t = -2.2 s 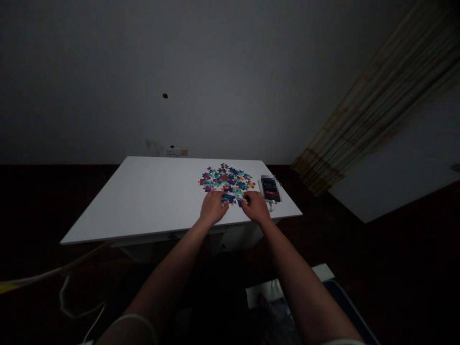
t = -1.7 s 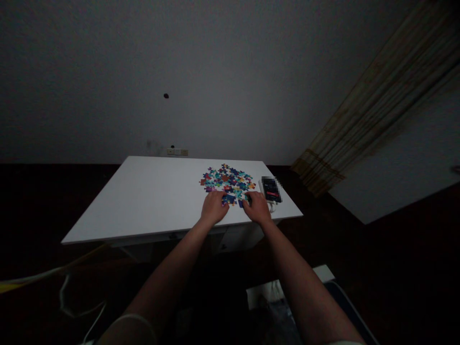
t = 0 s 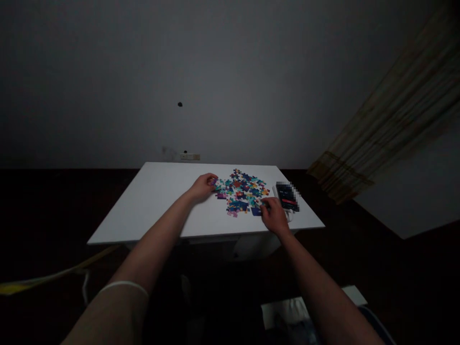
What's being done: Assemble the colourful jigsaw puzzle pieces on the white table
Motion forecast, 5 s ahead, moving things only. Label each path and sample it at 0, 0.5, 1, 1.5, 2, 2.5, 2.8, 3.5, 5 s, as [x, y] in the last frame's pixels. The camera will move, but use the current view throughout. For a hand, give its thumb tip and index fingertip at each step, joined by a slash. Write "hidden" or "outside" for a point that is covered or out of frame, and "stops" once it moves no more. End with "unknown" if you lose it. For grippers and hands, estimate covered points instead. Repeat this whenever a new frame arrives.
purple and teal puzzle piece: [213, 182] [200, 213] [201, 215] [199, 213] [200, 217] [200, 217] hidden hidden [202, 214]
cream and mint puzzle piece: [262, 203] [212, 210] [209, 215] stops
left hand: [214, 188]/[218, 180] [198, 216]/[200, 207] [196, 218]/[205, 206] [199, 215]/[204, 204] [201, 219]/[206, 216] [203, 218]/[205, 215] [202, 219]/[208, 213] stops
right hand: [264, 206]/[262, 201] [215, 210]/[216, 203] [211, 215]/[212, 210] [214, 213]/[210, 212] stops

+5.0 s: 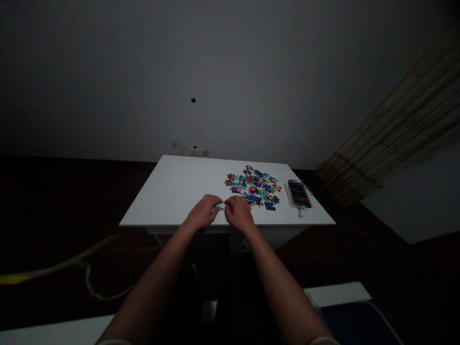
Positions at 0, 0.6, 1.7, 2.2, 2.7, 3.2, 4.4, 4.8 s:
teal puzzle piece: hidden hidden [240, 178] [241, 178] [216, 198] [211, 198] [218, 197] [217, 197]
left hand: [218, 209]/[224, 203] [218, 210]/[224, 208] [222, 225]/[224, 212] [219, 234]/[223, 215] stops
right hand: [228, 207]/[224, 204] [241, 189]/[236, 186] [241, 183]/[239, 175] [241, 176]/[238, 173] [220, 199]/[212, 196] [214, 198]/[207, 195] [221, 201]/[216, 197] [220, 200]/[212, 194]

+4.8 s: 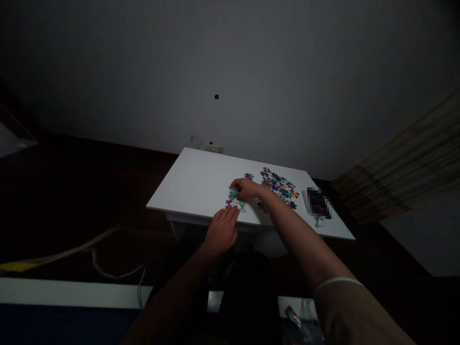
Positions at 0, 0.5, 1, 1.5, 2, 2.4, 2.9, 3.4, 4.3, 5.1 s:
teal puzzle piece: [234, 194] [232, 194] [234, 194] [230, 194] [225, 199] [223, 200] [230, 195] [248, 197] [252, 200] [252, 200]
right hand: [237, 197]/[229, 190] [237, 195]/[228, 189] [237, 187]/[232, 187] [232, 191]/[229, 187] [227, 195]/[222, 194] [225, 198]/[221, 196] [233, 190]/[229, 189] [249, 196]/[248, 196] [246, 207]/[243, 204] [247, 207]/[245, 205]

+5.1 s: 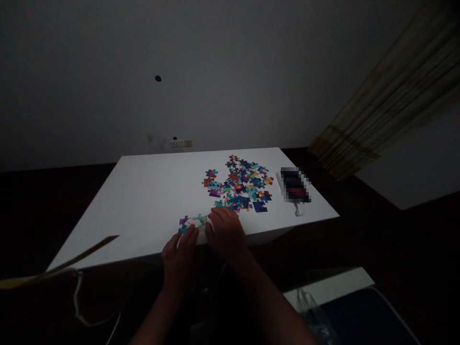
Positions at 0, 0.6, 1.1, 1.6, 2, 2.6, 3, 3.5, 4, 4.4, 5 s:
peach and turquoise puzzle piece: hidden hidden hidden [231, 194] [229, 192] [201, 208] [192, 215] [196, 222] [199, 211] [199, 216] [184, 217]
left hand: [196, 246]/[197, 229] [196, 248]/[199, 230] [194, 250]/[199, 230] [195, 252]/[199, 230] [195, 255]/[199, 231] [197, 257]/[200, 231] stops
right hand: [208, 222]/[206, 220] [245, 206]/[242, 202] [238, 212]/[236, 212] [231, 202]/[230, 193] [231, 200]/[230, 193] [203, 209]/[204, 200] [194, 214]/[196, 204] [191, 220]/[195, 207] [196, 220]/[200, 202] [195, 222]/[203, 216] [182, 213]/[183, 211]

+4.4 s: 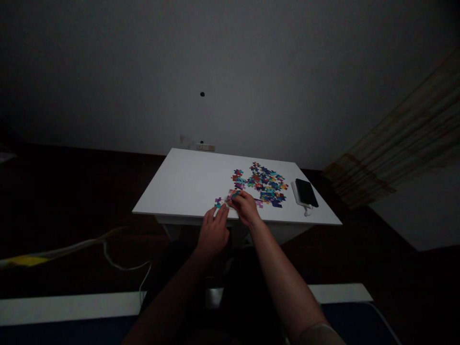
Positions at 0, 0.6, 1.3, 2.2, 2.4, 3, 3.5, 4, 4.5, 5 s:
peach and turquoise puzzle piece: [232, 196] [217, 198] [215, 199] [252, 196] stops
right hand: [231, 198]/[235, 196] [219, 193]/[218, 193] [216, 194]/[215, 193] [255, 195]/[253, 194] [253, 197]/[250, 196] [279, 189]/[282, 182] [262, 194]/[263, 186] [275, 197]/[268, 193] [259, 211]/[257, 210] [258, 210]/[254, 207]

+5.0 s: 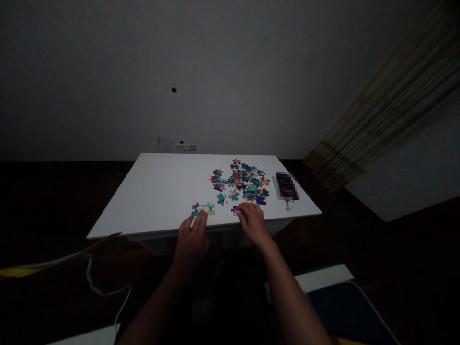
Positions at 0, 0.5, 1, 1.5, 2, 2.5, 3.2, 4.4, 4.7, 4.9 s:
dark blue puzzle piece: [261, 200] [258, 194] [260, 195] [261, 198] [254, 200] [253, 201] [248, 204] stops
right hand: [240, 213]/[235, 210] [252, 195]/[255, 190] [259, 194]/[260, 191] [263, 195]/[262, 194] [254, 200]/[252, 195] [254, 200]/[252, 197] [246, 202]/[246, 201] [251, 199]/[250, 204] stops

